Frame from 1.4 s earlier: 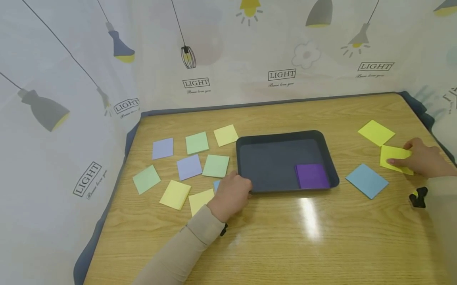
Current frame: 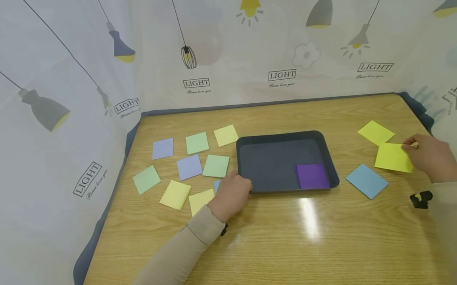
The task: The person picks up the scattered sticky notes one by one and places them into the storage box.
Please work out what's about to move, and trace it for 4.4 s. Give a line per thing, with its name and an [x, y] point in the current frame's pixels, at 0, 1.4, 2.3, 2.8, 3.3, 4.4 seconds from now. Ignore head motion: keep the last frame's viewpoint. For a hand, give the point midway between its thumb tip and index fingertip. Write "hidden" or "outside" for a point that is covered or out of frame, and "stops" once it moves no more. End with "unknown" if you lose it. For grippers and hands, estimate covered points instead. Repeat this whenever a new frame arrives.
bright yellow sticky note pad: [394, 158] [333, 153] [294, 165] [290, 173] [290, 176] [288, 179]
right hand: [397, 145] [333, 139] [293, 153] [290, 161] [290, 165] [287, 170]

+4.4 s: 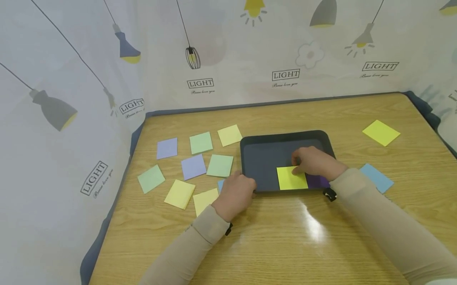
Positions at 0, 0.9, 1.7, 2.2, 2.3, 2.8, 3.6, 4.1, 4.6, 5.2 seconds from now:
right hand: [291, 169] [291, 171] [296, 162] [310, 153] [313, 151] [331, 144] [358, 139] [371, 137] [380, 135] [381, 133]

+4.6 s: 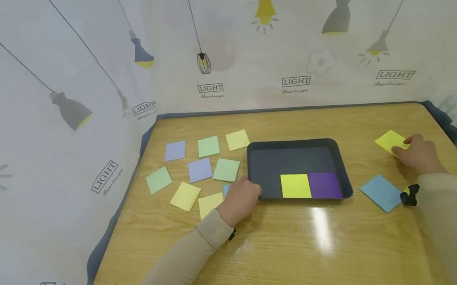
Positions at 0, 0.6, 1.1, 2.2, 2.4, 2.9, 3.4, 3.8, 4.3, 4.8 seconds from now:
bright yellow sticky note pad: [393, 142] [392, 142] [391, 146] [392, 148] [388, 144] [374, 140] [354, 140] [328, 151] [309, 164] [298, 177]
right hand: [394, 145] [395, 143] [392, 148] [404, 144] [400, 139] [384, 132] [361, 131] [333, 140] [310, 152] [297, 164]

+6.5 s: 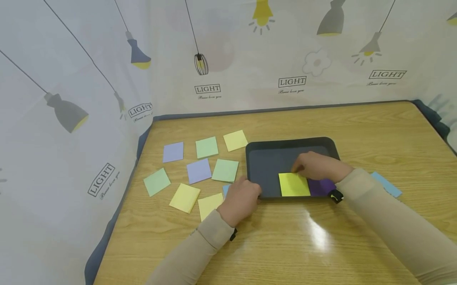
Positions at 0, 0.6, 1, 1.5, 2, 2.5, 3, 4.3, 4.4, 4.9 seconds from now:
blue sticky note pad: [387, 184] [387, 184] [387, 184] [387, 184] [387, 184] [387, 184] [383, 187] [383, 182] [384, 182] [385, 174]
right hand: [292, 172] [295, 161] [305, 157] [322, 156] [344, 163] [364, 169] [375, 181] [382, 172] [382, 170] [384, 162]

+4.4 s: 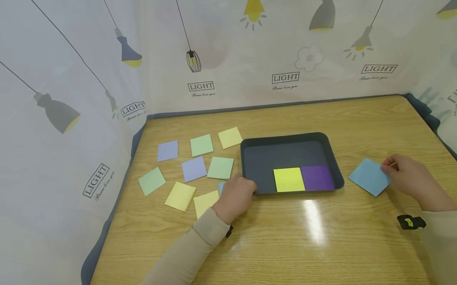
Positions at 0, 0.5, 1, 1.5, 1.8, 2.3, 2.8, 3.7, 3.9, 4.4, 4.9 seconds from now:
blue sticky note pad: [370, 177] [371, 169] [364, 159] [340, 152] [325, 152] [300, 159] [281, 164] [274, 172] [272, 174] [264, 179] [258, 189]
right hand: [374, 164] [376, 156] [371, 144] [346, 138] [331, 138] [304, 145] [285, 149] [276, 154] [274, 155] [266, 160] [259, 169]

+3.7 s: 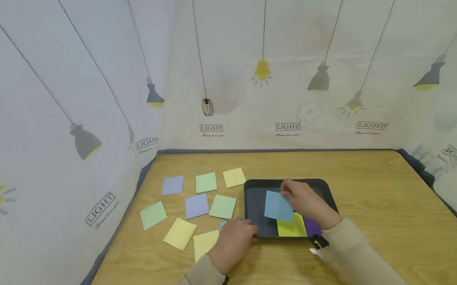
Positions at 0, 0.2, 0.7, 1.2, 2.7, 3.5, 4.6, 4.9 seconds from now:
blue sticky note pad: [279, 206] [277, 207] [269, 213] [263, 223] stops
right hand: [279, 191] [277, 192] [269, 196] [262, 205] [262, 214] [263, 215] [284, 207] [298, 211]

